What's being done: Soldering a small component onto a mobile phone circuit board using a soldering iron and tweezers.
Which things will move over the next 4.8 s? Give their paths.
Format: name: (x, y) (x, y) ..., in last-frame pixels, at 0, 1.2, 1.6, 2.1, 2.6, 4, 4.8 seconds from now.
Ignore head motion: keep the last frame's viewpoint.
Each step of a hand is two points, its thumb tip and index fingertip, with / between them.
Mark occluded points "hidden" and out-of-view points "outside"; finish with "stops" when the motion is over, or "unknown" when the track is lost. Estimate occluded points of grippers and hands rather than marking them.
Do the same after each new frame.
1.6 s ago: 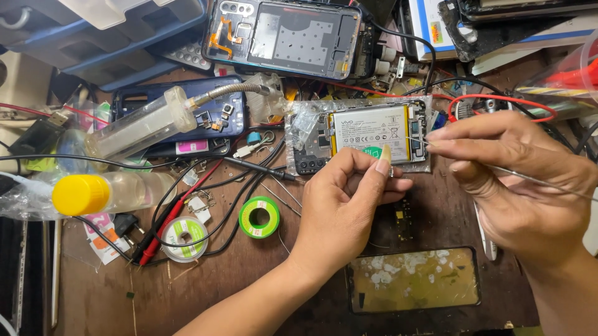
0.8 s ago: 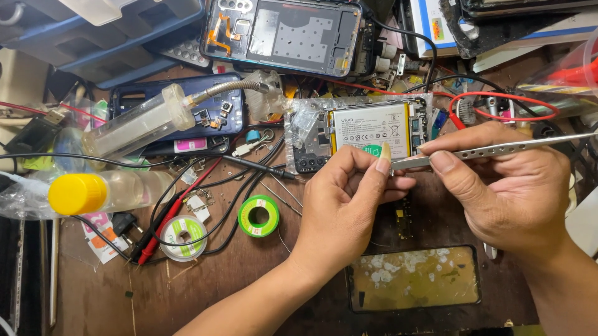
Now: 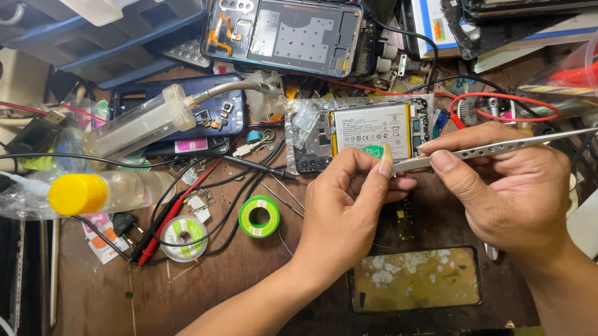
metal tweezers with perforated handle: (495, 148) (495, 141) (493, 142) (493, 141) (493, 140) (503, 138) (467, 169)
tiny metal charging port connector: (393, 174) (396, 175) (397, 177) (396, 178) (397, 178) (401, 176) (402, 183)
left hand: (389, 159)/(386, 179) (390, 165)/(388, 180) (393, 168)/(391, 182) (391, 167)/(391, 182) (392, 168)/(390, 184) (395, 168)/(390, 184) (395, 175)/(388, 192)
right hand: (438, 153)/(432, 148) (442, 148)/(437, 133) (440, 151)/(432, 139) (440, 151)/(432, 137) (441, 150)/(435, 137) (460, 142)/(454, 124) (419, 180)/(434, 152)

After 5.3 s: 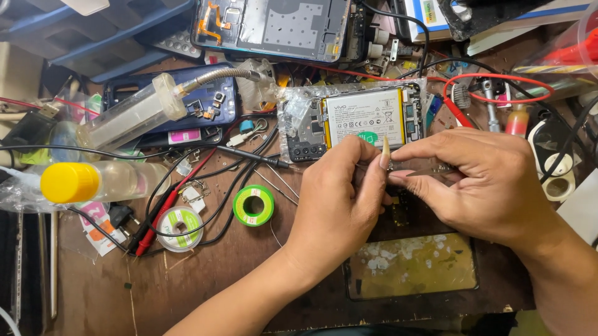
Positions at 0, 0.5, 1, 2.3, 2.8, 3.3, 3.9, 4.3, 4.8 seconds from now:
metal tweezers with perforated handle: (439, 170) (438, 174) (403, 196) (395, 192) (445, 158) (467, 124) (462, 116) (467, 113) (550, 69)
tiny metal charging port connector: (390, 167) (382, 175) (375, 182) stops
left hand: (382, 158)/(375, 174) (385, 157)/(382, 174) (323, 102)/(328, 127) (275, 118)/(291, 125) (277, 115)/(290, 122) (277, 114)/(290, 122) (278, 111)/(298, 122) (296, 120)/(307, 128) (302, 123)/(306, 133)
right hand: (390, 174)/(398, 154) (403, 159)/(396, 153) (410, 184)/(382, 180) (381, 185)/(374, 181) (404, 161)/(408, 136) (433, 135)/(439, 121) (422, 138)/(438, 114) (453, 122)/(466, 115) (555, 83)/(530, 75)

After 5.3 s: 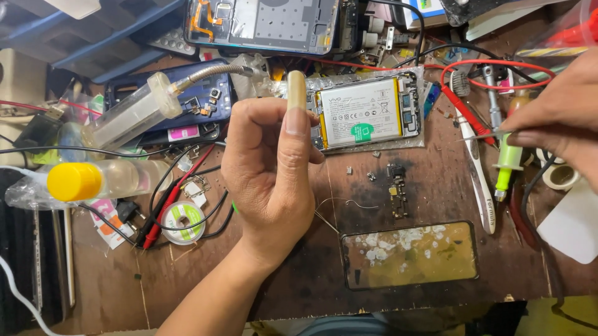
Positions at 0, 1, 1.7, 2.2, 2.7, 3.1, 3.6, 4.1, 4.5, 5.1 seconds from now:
metal tweezers with perforated handle: (509, 133) (446, 133) stops
tiny metal charging port connector: (371, 175) (371, 175) (371, 175) (368, 176) (421, 176) (407, 188) (397, 185) (397, 185) (397, 185) hidden
left hand: (293, 117)/(299, 124) (412, 240)/(398, 240) (388, 231)/(340, 227) (393, 244)/(347, 238) (405, 248)/(409, 224) (403, 251)/(399, 212) (404, 251)/(396, 216) (403, 250)/(394, 216) (404, 250)/(399, 216) (294, 183)/(305, 174)
right hand: (510, 138)/(493, 131) (458, 166)/(468, 162) (398, 178)/(404, 169) (368, 175)/(376, 168) (427, 180)/(425, 175) (431, 180)/(416, 189) (406, 190)/(403, 179) (408, 191)/(402, 165) (420, 173)/(428, 152) (346, 227)/(373, 217)

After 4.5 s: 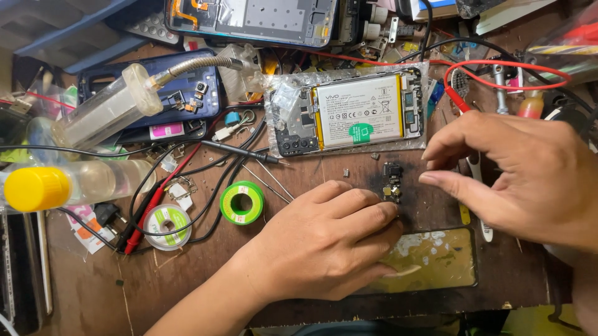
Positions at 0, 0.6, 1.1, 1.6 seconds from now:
left hand: (403, 264)/(398, 227) (282, 206)/(296, 190) (351, 229)/(350, 195) (369, 212)/(388, 194)
right hand: (421, 179)/(431, 157) (341, 237)/(370, 226) (339, 226)/(370, 220) (397, 263)/(398, 245)

